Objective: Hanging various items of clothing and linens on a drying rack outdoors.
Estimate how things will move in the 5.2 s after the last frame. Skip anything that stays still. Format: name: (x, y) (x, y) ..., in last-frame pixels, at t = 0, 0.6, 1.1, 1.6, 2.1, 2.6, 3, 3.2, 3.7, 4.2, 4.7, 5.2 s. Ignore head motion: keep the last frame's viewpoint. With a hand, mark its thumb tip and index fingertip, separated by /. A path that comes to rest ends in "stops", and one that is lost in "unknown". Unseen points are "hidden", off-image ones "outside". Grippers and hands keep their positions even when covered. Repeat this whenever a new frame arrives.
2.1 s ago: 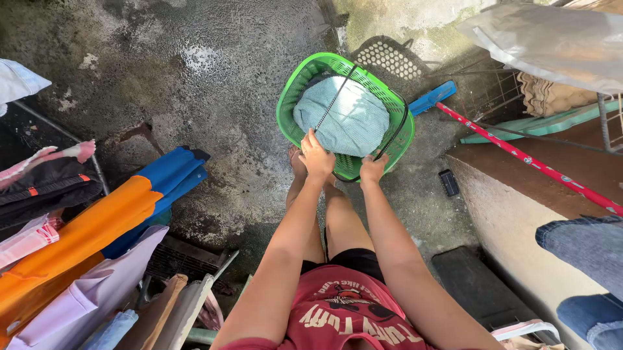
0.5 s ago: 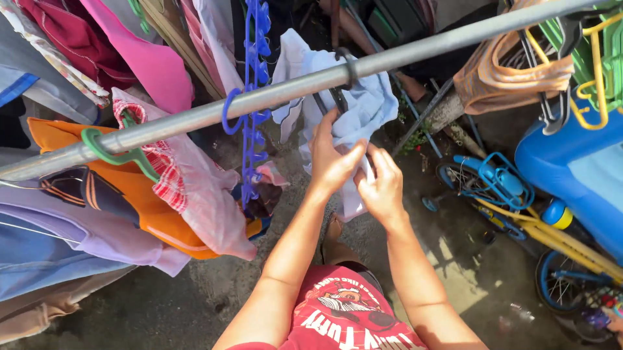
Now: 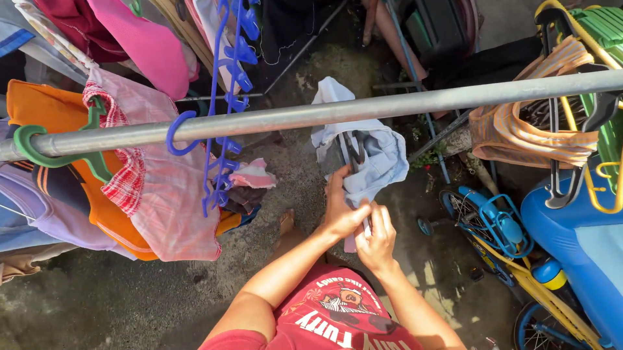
pale blue garment on black hanger: (360, 151) (362, 25) outside (339, 42) stops
red plaid shorts on green hanger: (156, 175) (156, 175) (156, 175) (156, 175) (156, 175) (173, 143) (184, 200) (222, 242) (325, 239) (390, 122) outside outside
left hand: (366, 202)/(350, 169) (371, 33)/outside outside (329, 68)/(325, 57) (259, 210)/(246, 188) (139, 216)/(111, 193) (164, 253)/(135, 231) (205, 281)/(184, 258) (352, 272)/(331, 250) (411, 149)/(389, 108) outside outside
right hand: (361, 220)/(371, 200) (358, 48)/(370, 33) outside (315, 66)/(314, 50) (258, 208)/(251, 202) (154, 218)/(152, 176) (184, 272)/(164, 236) (236, 296)/(214, 261) (368, 284)/(345, 249) (396, 145)/(408, 118) outside outside

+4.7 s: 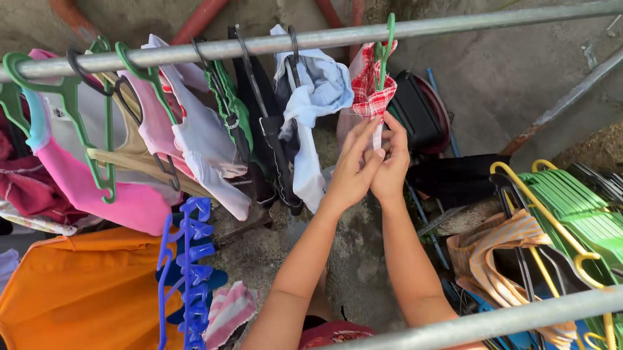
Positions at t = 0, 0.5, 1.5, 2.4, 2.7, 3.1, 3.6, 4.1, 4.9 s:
red plaid shorts on green hanger: (370, 92) (358, 97) (355, 168) stops
orange and blue shirt on wire hanger: (92, 292) (92, 292) (92, 292) (143, 335) outside outside (349, 331) (389, 233) (383, 115)
left hand: (381, 155)/(379, 119) (368, 163)/(359, 134) outside outside outside outside outside (438, 240)/(416, 207) (404, 139)/(390, 113)
right hand: (367, 147)/(384, 113) (357, 157)/(371, 133) outside outside outside outside outside (421, 289)/(428, 264) (401, 137)/(406, 113)

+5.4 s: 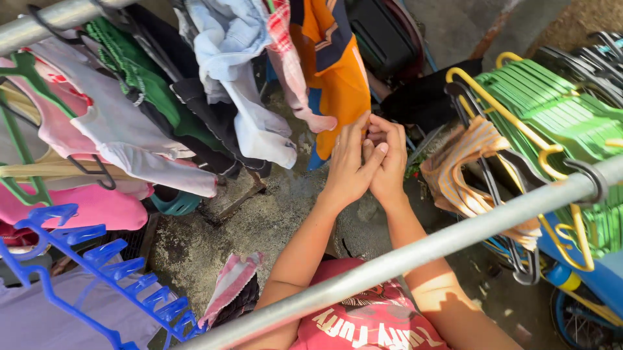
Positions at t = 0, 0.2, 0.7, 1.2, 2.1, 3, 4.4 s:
lavender top on wire hanger: (73, 311) (73, 311) (73, 311) (73, 311) (105, 307) (157, 301) (13, 201)
left hand: (383, 146)/(364, 110) (417, 197)/(409, 162) (391, 300)/(385, 272) outside outside (85, 349)/(88, 342) outside
right hand: (367, 141)/(371, 118) (398, 189)/(405, 174) (376, 287)/(376, 281) outside outside outside/(129, 348) outside

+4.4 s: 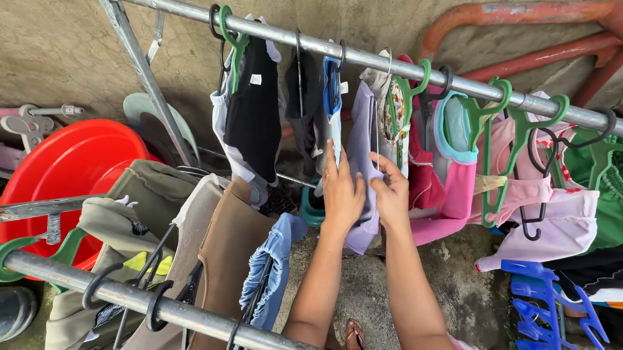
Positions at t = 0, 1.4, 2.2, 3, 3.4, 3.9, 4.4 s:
lavender top on wire hanger: (363, 165) (367, 197) stops
black and white garment on green hanger: (255, 107) (211, 138) (245, 99) (239, 124) (243, 140) (249, 165) (257, 194)
whitish garment on black hanger: (226, 126) (232, 141) (235, 78) (226, 103) stops
left hand: (359, 175)/(341, 149) (236, 127)/(234, 100) (235, 104)/(234, 86) (238, 129)/(245, 111) (206, 194)/(200, 169) outside outside
right hand: (372, 182)/(372, 155) (209, 119)/(198, 99) (247, 100)/(257, 89) (276, 92)/(279, 37) (211, 228)/(206, 202) outside outside

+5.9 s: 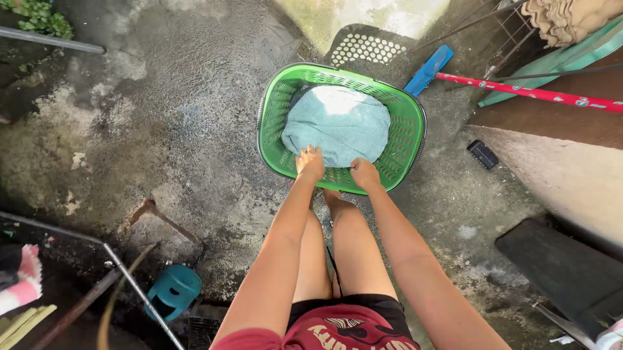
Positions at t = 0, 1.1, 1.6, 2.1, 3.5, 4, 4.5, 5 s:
light blue towel: (337, 124) (392, 212) (408, 271) (371, 258) outside (347, 345) (337, 239) (387, 277)
left hand: (318, 165)/(318, 151) (342, 215)/(353, 202) (299, 175)/(311, 167) (364, 166)/(380, 161) (331, 261)/(348, 266) (313, 243)/(300, 239) (261, 146)/(287, 151) (167, 179)/(191, 132)
right hand: (352, 170)/(353, 166) (428, 158)/(410, 136) (507, 199)/(470, 181) (357, 265)/(367, 241) (410, 314)/(385, 301) (408, 261)/(406, 257) (417, 235)/(444, 198) (515, 209)/(540, 198)

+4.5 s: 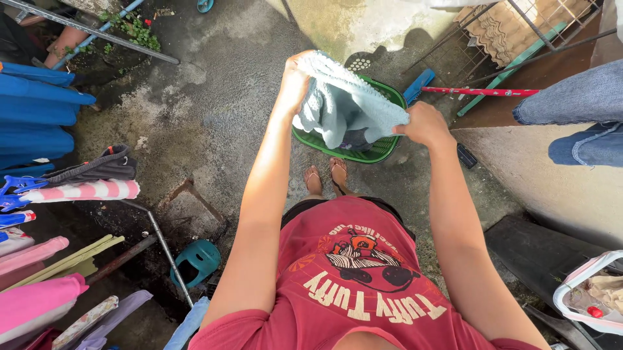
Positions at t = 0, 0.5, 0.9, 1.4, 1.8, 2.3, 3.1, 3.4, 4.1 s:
light blue towel: (348, 101) (368, 96) (378, 98) (377, 95) (340, 110) (344, 107) (67, 61) outside outside
left hand: (317, 53)/(326, 62) (280, 56)/(294, 36) (290, 75)/(302, 54) (301, 73)/(299, 68) (316, 95)/(321, 73) (333, 129)/(327, 113) (79, 93)/(29, 49) (17, 40)/outside outside
right hand: (393, 133)/(409, 112) (435, 94)/(445, 87) (438, 90)/(445, 84) (442, 83)/(441, 80) (377, 134)/(390, 124) (358, 126)/(341, 69) (70, 19)/(56, 3) outside outside

